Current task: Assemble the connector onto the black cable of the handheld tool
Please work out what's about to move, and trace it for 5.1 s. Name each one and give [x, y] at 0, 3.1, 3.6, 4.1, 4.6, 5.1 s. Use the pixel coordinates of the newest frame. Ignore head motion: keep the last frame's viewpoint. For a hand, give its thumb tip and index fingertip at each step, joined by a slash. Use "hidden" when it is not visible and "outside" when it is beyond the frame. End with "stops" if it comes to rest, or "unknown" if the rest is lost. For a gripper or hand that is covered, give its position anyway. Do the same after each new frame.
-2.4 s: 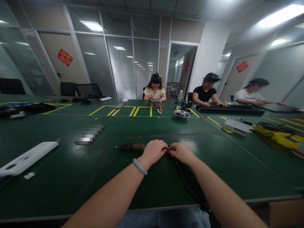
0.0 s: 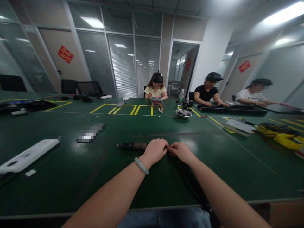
black handheld electric tool: [139, 146] hidden hidden [226, 141] [166, 149] [140, 142]
left hand: [167, 149]/[167, 148] [168, 151]/[167, 142] [168, 151]/[167, 142] [167, 151]/[166, 142] [170, 147]/[171, 138] [163, 140]/[162, 141]

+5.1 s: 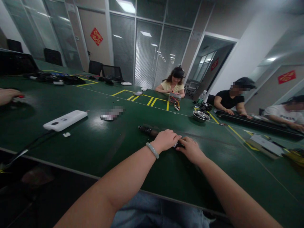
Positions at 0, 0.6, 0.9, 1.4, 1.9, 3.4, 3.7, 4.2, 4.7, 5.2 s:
black cable with connector: hidden [213, 186] [203, 177] [187, 179] [191, 181] [196, 182] [196, 182] [195, 182] [195, 180] [194, 180]
left hand: [181, 137]/[178, 138] [178, 149]/[175, 140] [178, 148]/[176, 140] [178, 147]/[177, 139] [180, 147]/[179, 139] [182, 148]/[182, 146] stops
right hand: [178, 148]/[177, 140] [196, 170]/[194, 165] [188, 165]/[187, 165] [182, 146]/[181, 145] [186, 143]/[186, 144] [187, 151]/[187, 150] [186, 151]/[186, 150] [184, 149]/[184, 149] [184, 149]/[183, 149] [182, 147]/[181, 148]

